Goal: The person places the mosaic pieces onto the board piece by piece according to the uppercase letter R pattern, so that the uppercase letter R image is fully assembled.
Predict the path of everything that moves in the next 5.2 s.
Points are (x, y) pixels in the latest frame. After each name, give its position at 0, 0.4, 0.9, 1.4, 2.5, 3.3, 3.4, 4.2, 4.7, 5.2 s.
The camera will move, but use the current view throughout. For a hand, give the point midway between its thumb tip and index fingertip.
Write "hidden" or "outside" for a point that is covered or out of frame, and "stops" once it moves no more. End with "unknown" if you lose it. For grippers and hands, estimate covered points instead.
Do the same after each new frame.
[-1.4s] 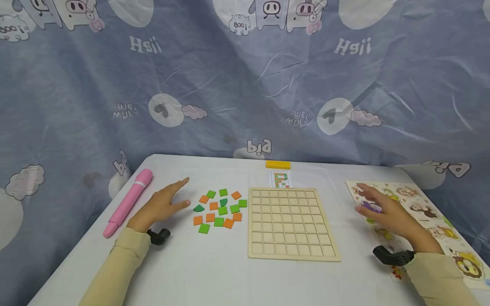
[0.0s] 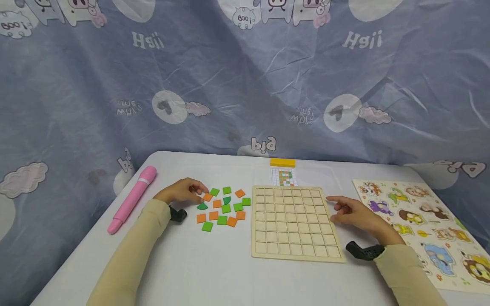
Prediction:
orange square tile: (207, 197) (207, 197) (204, 193) (218, 186) (266, 193) (279, 198) stops
left hand: (210, 198) (209, 199) (207, 194) (220, 187) (270, 194) (284, 199) (284, 200) (282, 201) (283, 201) (266, 192)

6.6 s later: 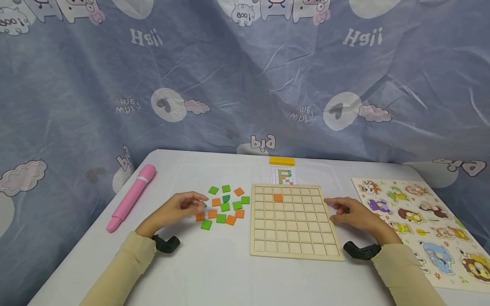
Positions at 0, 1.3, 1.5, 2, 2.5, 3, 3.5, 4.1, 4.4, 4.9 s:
light green square tile: (206, 224) (206, 226) (207, 226) (208, 218) (223, 209) (243, 198) (264, 190) (282, 189) (286, 193) (287, 195)
left hand: (209, 206) (208, 228) (209, 227) (211, 221) (224, 210) (246, 199) (269, 191) (287, 190) (291, 193) (293, 195)

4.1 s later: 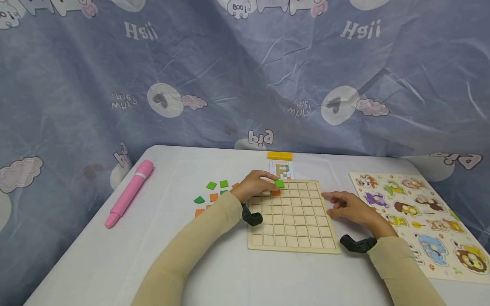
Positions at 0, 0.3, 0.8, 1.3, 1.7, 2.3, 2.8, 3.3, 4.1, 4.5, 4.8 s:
light green square tile: (279, 184) (284, 189) (284, 190) stops
left hand: (285, 185) (289, 188) (290, 191) (290, 193) (291, 193) (285, 193) (254, 195) (213, 192) (203, 196) (201, 209) (200, 215)

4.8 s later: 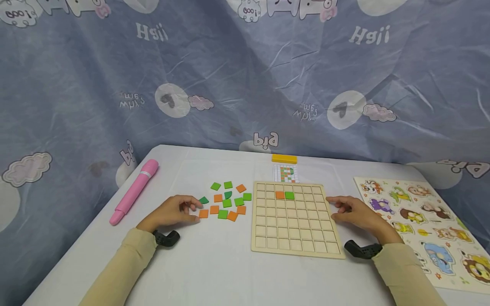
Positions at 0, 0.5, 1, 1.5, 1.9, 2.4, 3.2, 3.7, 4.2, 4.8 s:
orange square tile: (204, 213) (203, 214) (204, 212) (209, 207) (223, 203) (248, 196) (283, 190) (298, 189) (298, 193) (300, 196)
left hand: (205, 215) (206, 216) (206, 215) (211, 209) (225, 205) (252, 198) (287, 192) (303, 191) (304, 194) (305, 197)

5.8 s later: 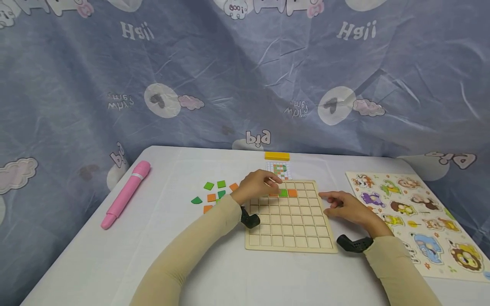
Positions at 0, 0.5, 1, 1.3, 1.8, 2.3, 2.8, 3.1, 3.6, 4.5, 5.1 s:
dark green quarter-circle tile: (197, 201) (197, 201) (197, 201) (197, 201) (197, 201) (197, 198) (199, 201) (199, 201) (199, 200) (225, 193) (257, 186)
left hand: (287, 188) (248, 191) (215, 190) (211, 189) (200, 199) (201, 202) (202, 199) (203, 201) (203, 202) (230, 194) (261, 188)

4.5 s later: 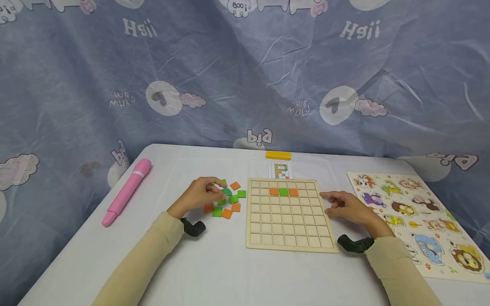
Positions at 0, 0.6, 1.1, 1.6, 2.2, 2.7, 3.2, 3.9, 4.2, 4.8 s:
dark green quarter-circle tile: (227, 192) (258, 185) (279, 187) (294, 189) (302, 189) (304, 193) stops
left hand: (231, 193) (262, 187) (283, 188) (298, 190) (307, 190) (308, 194) (307, 194) (295, 182) (277, 184) (232, 170)

